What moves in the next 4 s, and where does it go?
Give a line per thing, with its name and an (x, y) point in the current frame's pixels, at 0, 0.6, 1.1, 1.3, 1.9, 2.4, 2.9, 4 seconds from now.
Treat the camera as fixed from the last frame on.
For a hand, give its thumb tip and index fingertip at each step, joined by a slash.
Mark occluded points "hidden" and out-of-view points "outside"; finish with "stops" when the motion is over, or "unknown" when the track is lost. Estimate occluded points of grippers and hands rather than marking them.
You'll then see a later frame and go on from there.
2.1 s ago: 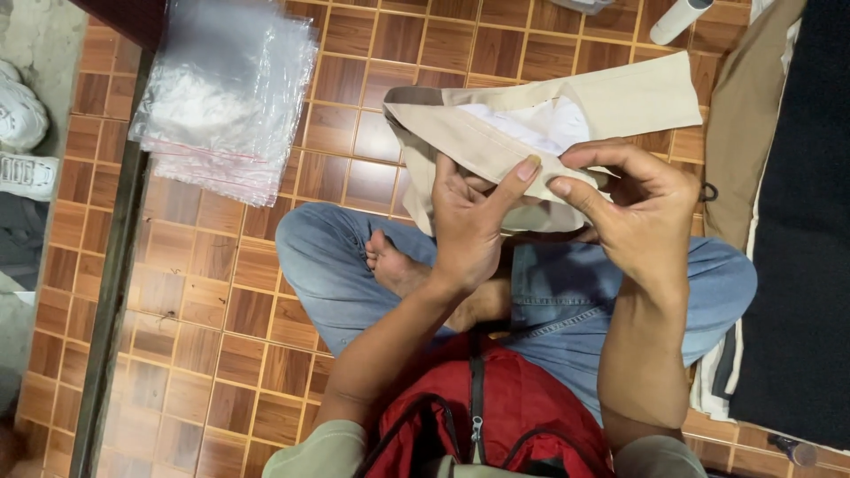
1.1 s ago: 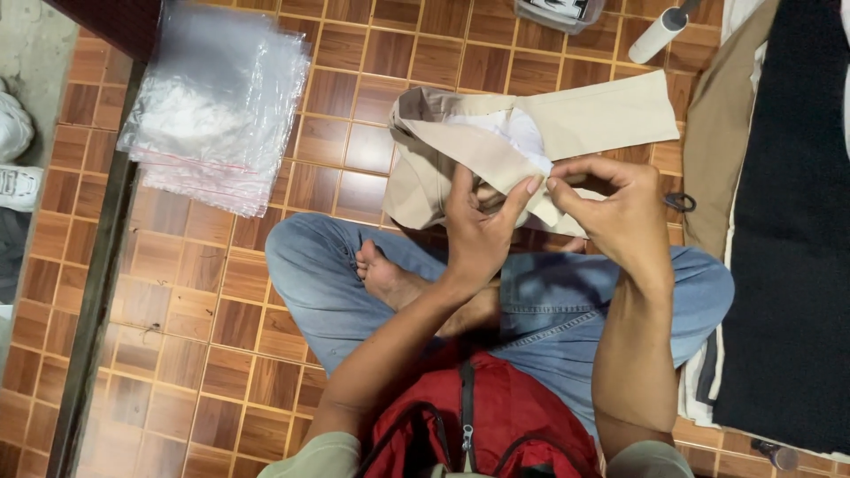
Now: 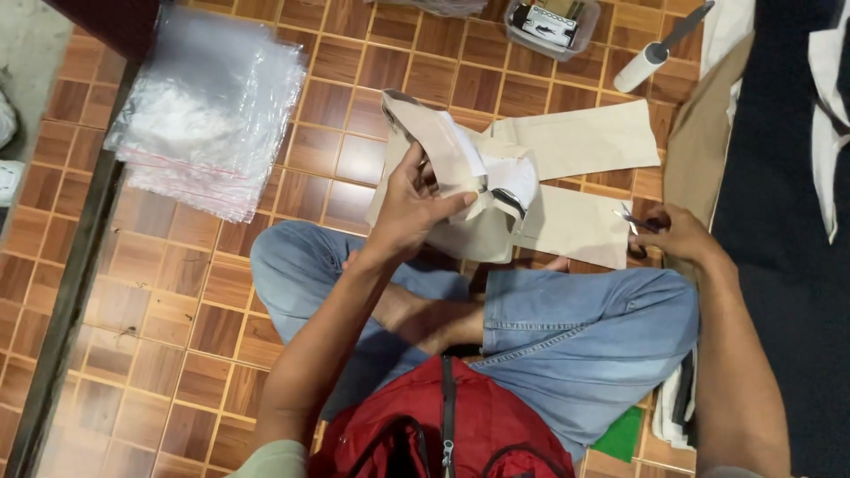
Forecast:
beige trousers: (494, 173) (494, 182) (484, 182) (477, 181) (499, 173) (487, 175) (483, 175) (477, 175)
black-handled scissors: (641, 224) (636, 232) (639, 224) (639, 225) (726, 180) (573, 191) (574, 206) (549, 208)
left hand: (469, 204)/(454, 141) (470, 200)/(454, 151) (396, 198)/(355, 161) (394, 198)/(390, 177) (473, 179)/(481, 163) (469, 184)/(481, 178) (496, 221)/(478, 196) (469, 201)/(469, 193)
right hand: (635, 247)/(649, 220) (643, 252)/(658, 228) (650, 243)/(663, 226) (647, 244)/(663, 226) (740, 210)/(696, 178) (496, 214)/(544, 167) (496, 199)/(555, 186) (484, 221)/(535, 191)

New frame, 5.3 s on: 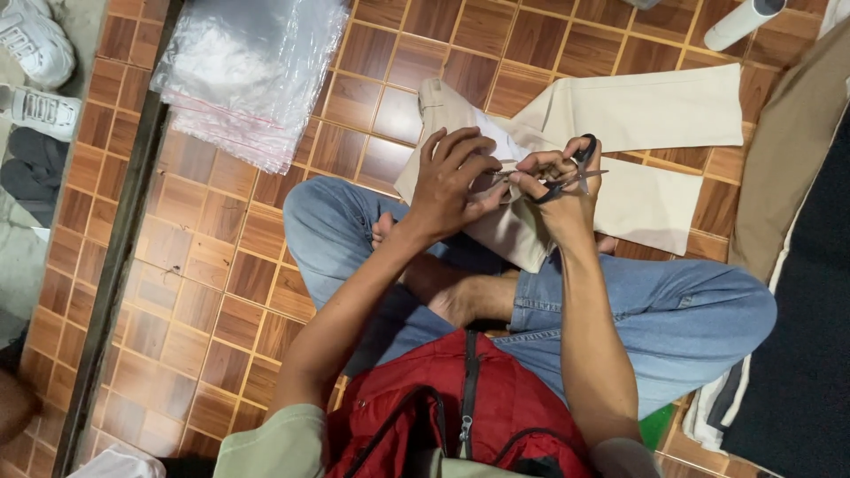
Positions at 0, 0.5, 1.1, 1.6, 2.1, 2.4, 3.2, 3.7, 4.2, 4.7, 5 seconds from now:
beige trousers: (525, 143) (526, 140) (526, 139) (523, 139) (521, 139) (521, 140) (510, 140) (504, 149) stops
black-handled scissors: (574, 177) (571, 172) (570, 179) (568, 182) (561, 190) (559, 190) (563, 188) (572, 186) (570, 183) (566, 188) (564, 190)
left hand: (507, 186)/(498, 168) (499, 170)/(498, 168) (504, 179)/(506, 174) (498, 188)/(495, 166) (488, 175)/(477, 181) (499, 183)/(505, 173) (477, 160)/(477, 159) (332, 164)/(348, 184) (304, 161)/(311, 167) (470, 181)/(464, 156) (474, 179)/(467, 167)
right hand: (510, 174)/(565, 151) (510, 172)/(563, 154) (507, 178)/(563, 159) (504, 177)/(561, 159) (501, 182)/(559, 164) (502, 184)/(555, 167) (500, 180)/(558, 162) (505, 178)/(564, 162) (504, 175)/(563, 158) (502, 192)/(552, 166) (501, 195)/(549, 170)

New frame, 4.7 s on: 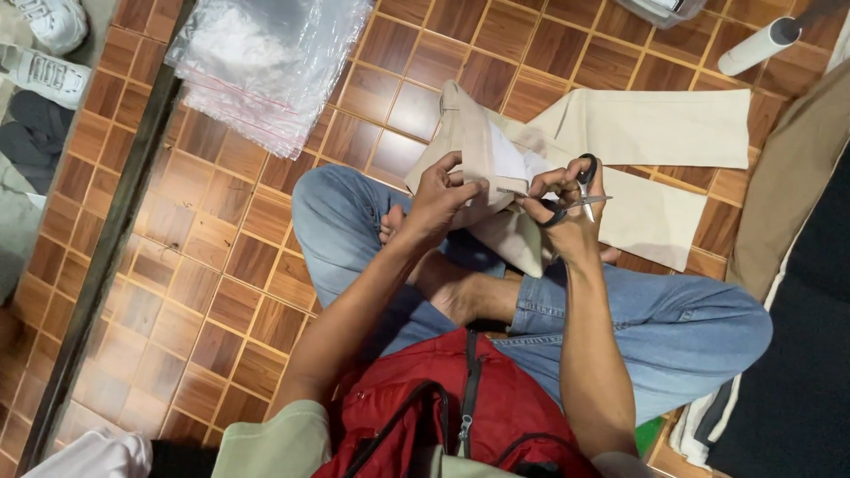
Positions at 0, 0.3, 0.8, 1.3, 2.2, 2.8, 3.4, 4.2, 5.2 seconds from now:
beige trousers: (521, 157) (522, 158) (528, 156) (530, 156) (529, 164) (594, 167) (581, 162) (580, 172) (578, 179)
black-handled scissors: (580, 199) (578, 200) (589, 197) (589, 196) (571, 207) (739, 153) (732, 219) stops
left hand: (486, 184)/(482, 159) (490, 182)/(483, 171) (494, 188)/(489, 173) (508, 200)/(495, 173) (478, 153)/(478, 133) (507, 174)/(557, 101) (515, 190)/(593, 138) (486, 206)/(510, 181) (494, 228)/(503, 198)
right hand: (517, 198)/(569, 177) (516, 201)/(565, 180) (526, 203)/(576, 178) (527, 204)/(573, 179) (524, 246)/(550, 202) (701, 180)/(764, 172) (674, 186)/(765, 67) (667, 191)/(665, 182) (640, 200)/(634, 189)

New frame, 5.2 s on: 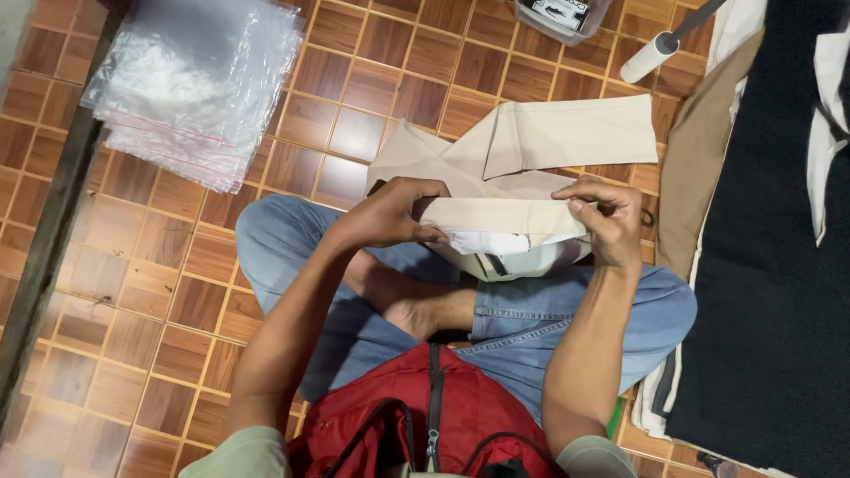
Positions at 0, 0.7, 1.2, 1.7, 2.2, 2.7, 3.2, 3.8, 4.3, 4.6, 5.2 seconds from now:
beige trousers: (511, 193) (512, 191) (512, 190) (513, 191) (514, 191) (514, 189) (511, 182) (508, 182) (493, 182) stops
left hand: (441, 245)/(447, 215) (446, 243)/(454, 210) (446, 242)/(451, 205) (437, 238)/(432, 216) (459, 244)/(463, 207) (456, 234)/(468, 194) (448, 182)/(448, 172) (481, 185)/(483, 165) (474, 170)/(480, 170) (459, 212)/(465, 186) (457, 178)/(461, 164)
right hand: (566, 207)/(560, 198) (558, 202)/(559, 200) (563, 195)/(566, 199) (574, 183)/(573, 191) (606, 167)/(598, 174) (621, 166)/(617, 170) (604, 162)/(600, 167) (551, 171)/(552, 186) (494, 194)/(508, 212) (535, 171)/(537, 186) (559, 165)/(550, 160)

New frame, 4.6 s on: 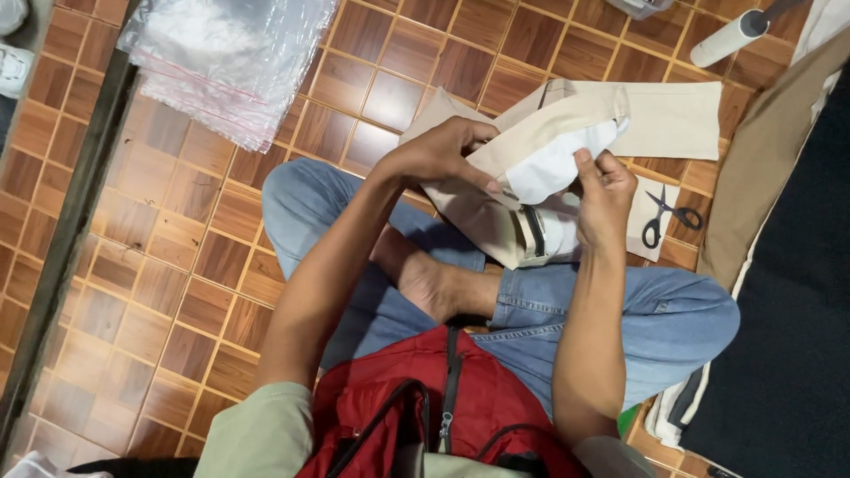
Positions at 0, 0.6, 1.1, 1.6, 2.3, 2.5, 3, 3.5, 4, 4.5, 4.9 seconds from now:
left hand: (496, 191)/(505, 163) (496, 153)/(501, 137) (522, 165)/(514, 134) (515, 145)/(513, 138) (523, 171)/(514, 148) (525, 168)/(518, 147) (523, 168)/(515, 147) (527, 172)/(517, 148) (523, 161)/(514, 151) (524, 160)/(528, 150) (532, 182)/(535, 162)
right hand: (582, 152)/(581, 169) (609, 148)/(599, 141) (607, 149)/(598, 142) (602, 148)/(593, 142) (602, 149)/(595, 140) (601, 149)/(594, 141) (602, 148)/(593, 141) (601, 148)/(592, 141) (600, 148)/(591, 139) (546, 169)/(554, 156) (544, 173)/(545, 167)

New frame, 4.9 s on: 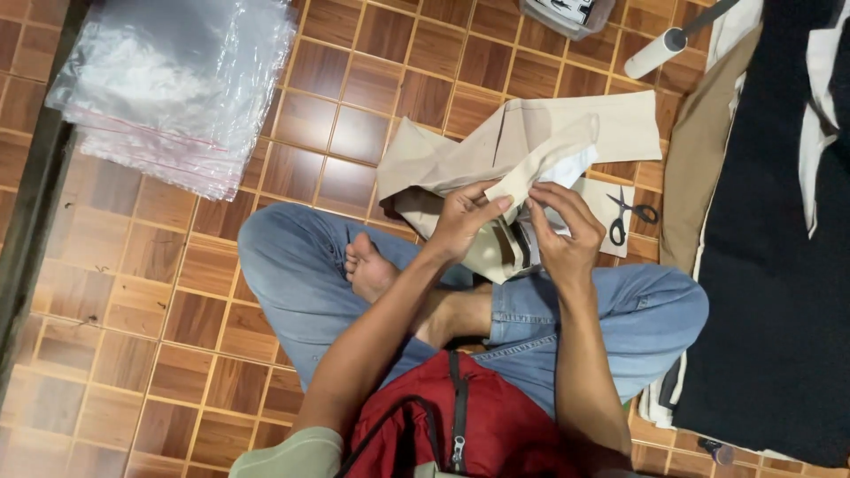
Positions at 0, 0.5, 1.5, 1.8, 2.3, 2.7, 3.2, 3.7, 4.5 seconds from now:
beige trousers: (518, 170) (502, 168) (501, 170) (498, 170) (501, 173) (512, 186) (510, 182) stops
left hand: (513, 204)/(512, 184) (509, 210)/(511, 195) (492, 197)/(500, 185) (480, 178)/(505, 180) (486, 199)/(500, 192) (482, 203)/(485, 180) (472, 205)/(473, 181) (477, 206)/(477, 183) (464, 234)/(467, 193)
right hand: (527, 198)/(529, 192) (522, 205)/(524, 204) (513, 213)/(512, 202) (506, 216)/(508, 203) (516, 218)/(512, 193) (520, 472)/(507, 449) (505, 468)/(477, 455) (512, 427)/(521, 376) (508, 196)/(517, 191)

